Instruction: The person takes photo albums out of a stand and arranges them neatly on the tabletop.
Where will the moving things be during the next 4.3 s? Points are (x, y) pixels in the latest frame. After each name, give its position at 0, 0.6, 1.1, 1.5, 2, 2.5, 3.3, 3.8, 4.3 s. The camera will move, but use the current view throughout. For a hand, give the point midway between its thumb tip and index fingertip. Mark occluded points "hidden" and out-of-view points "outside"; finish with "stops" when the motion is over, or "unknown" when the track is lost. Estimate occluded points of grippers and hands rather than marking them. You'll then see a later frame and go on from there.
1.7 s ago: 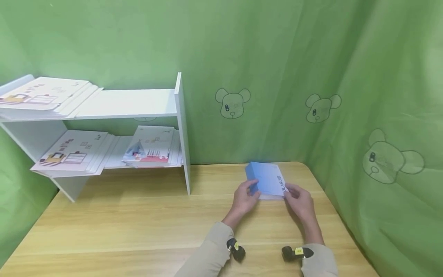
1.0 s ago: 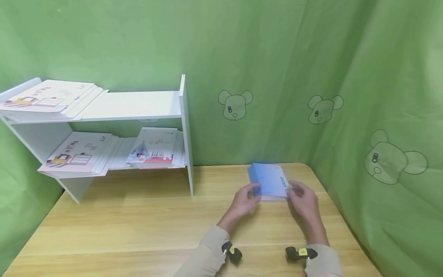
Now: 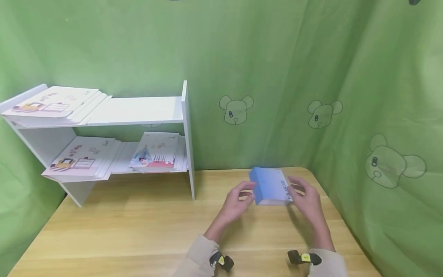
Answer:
left hand: (265, 188) (259, 185) (249, 179) (249, 179) (240, 176) (233, 172) (212, 168) (199, 166) (188, 165)
right hand: (298, 181) (295, 177) (291, 173) (291, 171) (287, 170) (278, 168) (258, 164) (247, 161) (233, 159)

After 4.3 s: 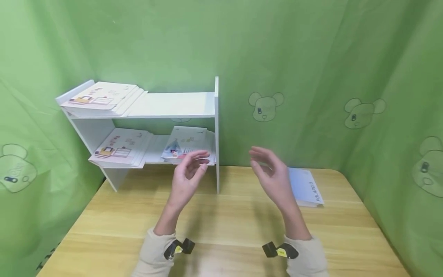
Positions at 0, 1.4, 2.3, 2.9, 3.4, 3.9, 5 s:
left hand: (217, 159) (184, 155) (173, 155) (162, 154) (149, 150) (137, 148) (110, 136)
right hand: (263, 156) (229, 152) (212, 151) (199, 150) (190, 147) (182, 143) (166, 136)

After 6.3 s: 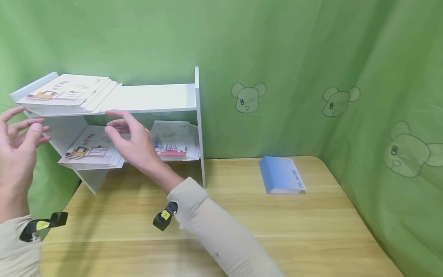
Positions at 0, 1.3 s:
left hand: (45, 118) (47, 109)
right hand: (119, 121) (107, 109)

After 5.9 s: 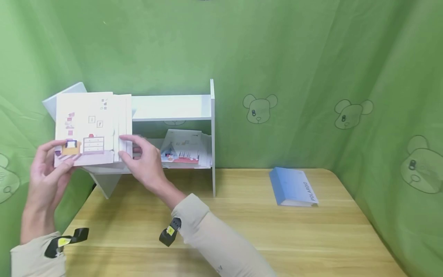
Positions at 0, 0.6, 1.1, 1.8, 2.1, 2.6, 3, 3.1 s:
white illustrated photo album: (93, 131) (95, 138) (93, 143) (94, 148) (95, 149) (100, 151) (104, 152) (107, 152)
left hand: (82, 152) (82, 160) (81, 168) (82, 173) (82, 175) (88, 178) (91, 180) (92, 179)
right hand: (133, 145) (135, 153) (134, 160) (135, 165) (137, 167) (145, 169) (150, 170) (152, 170)

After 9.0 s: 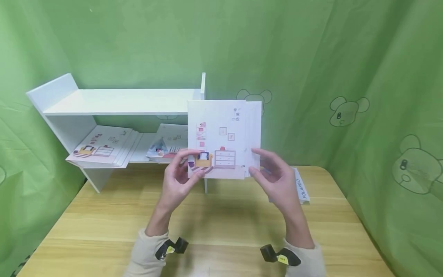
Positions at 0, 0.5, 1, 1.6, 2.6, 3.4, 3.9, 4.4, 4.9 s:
white illustrated photo album: (224, 139) (234, 139) (240, 138) (237, 142) (237, 144) (239, 146) stops
left hand: (213, 162) (223, 161) (229, 158) (228, 161) (229, 162) stops
right hand: (263, 160) (273, 159) (279, 158) (275, 159) (273, 160) stops

